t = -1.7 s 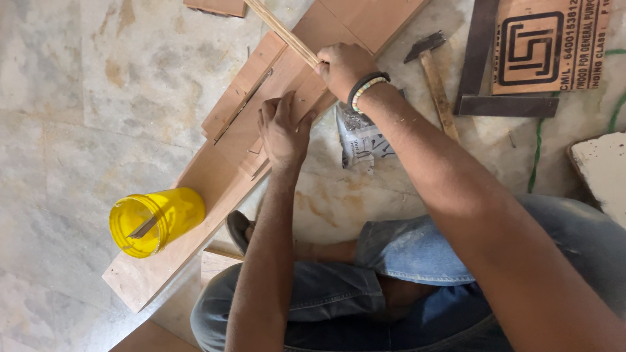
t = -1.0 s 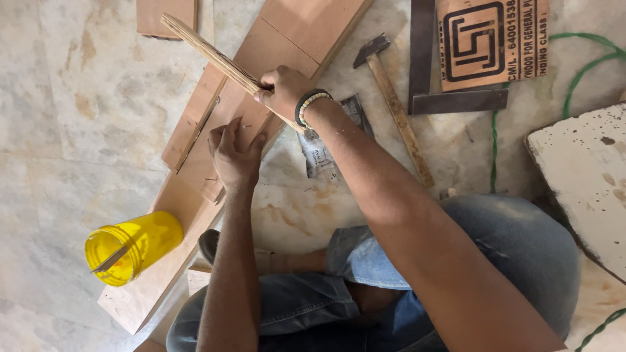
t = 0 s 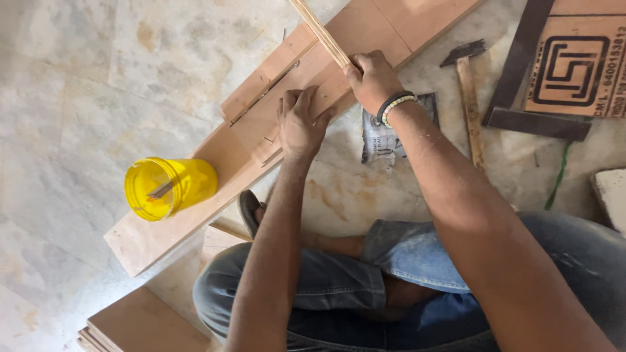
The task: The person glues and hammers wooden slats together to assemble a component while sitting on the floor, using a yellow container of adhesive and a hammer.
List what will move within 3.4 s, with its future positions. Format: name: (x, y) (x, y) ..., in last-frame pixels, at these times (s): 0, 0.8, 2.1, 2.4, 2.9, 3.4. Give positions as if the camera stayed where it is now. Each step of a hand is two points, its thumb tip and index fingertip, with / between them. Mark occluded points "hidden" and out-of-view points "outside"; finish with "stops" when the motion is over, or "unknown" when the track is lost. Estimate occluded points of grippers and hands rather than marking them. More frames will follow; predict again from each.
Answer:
narrow plywood slat: (334, 49) (328, 42) (315, 51) (323, 45) (321, 49) (311, 43)
plywood panel with nailed slats: (286, 96) (286, 103) (276, 104) (280, 93) (276, 90) (277, 89)
left hand: (332, 112)/(313, 87) (320, 122)/(304, 99) (321, 119)/(302, 96) (326, 116)/(309, 89) (324, 110)/(307, 84) (325, 109)/(308, 80)
right hand: (345, 67)/(348, 61) (322, 77)/(332, 72) (306, 61)/(309, 45) (322, 26)/(323, 32) (316, 23)/(322, 28) (332, 59)/(341, 54)

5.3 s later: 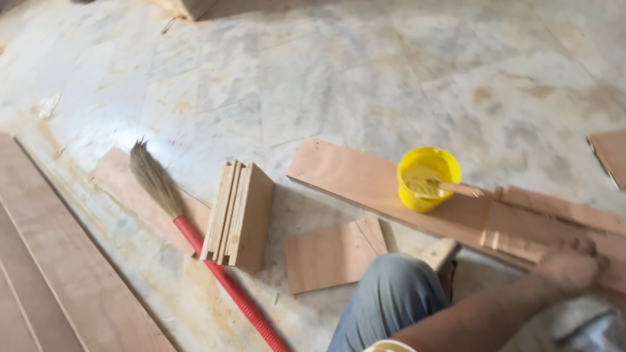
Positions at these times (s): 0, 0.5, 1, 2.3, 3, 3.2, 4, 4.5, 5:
wooden-handled hammer: hidden outside outside outside outside outside outside outside (618, 340)
plywood panel with nailed slats: (558, 233) (554, 234) (549, 232) (556, 240) (556, 236) (554, 240) (548, 230) (573, 239) (591, 246)
left hand: (592, 274)/(601, 261) (586, 274)/(598, 267) (575, 264)/(590, 256) (585, 275)/(603, 261) (579, 283)/(595, 254) (575, 274)/(596, 246) (562, 266)/(584, 247) (509, 252)/(513, 224) (526, 272)/(524, 246)

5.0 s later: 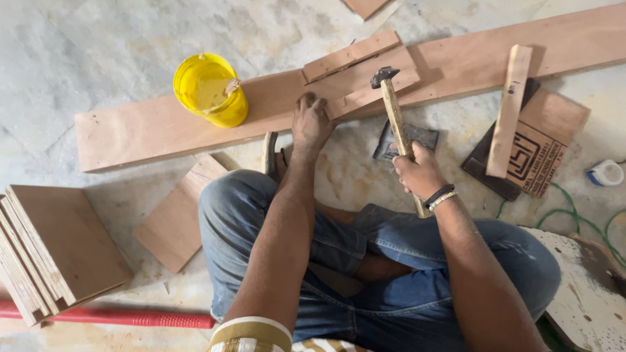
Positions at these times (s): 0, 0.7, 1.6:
wooden-handled hammer: (399, 132) (379, 80) (354, 127)
left hand: (336, 124)/(325, 105) (338, 122)/(325, 101) (311, 90)/(298, 82)
right hand: (398, 159)/(395, 151) (381, 114)/(380, 110) (359, 153)/(364, 153)

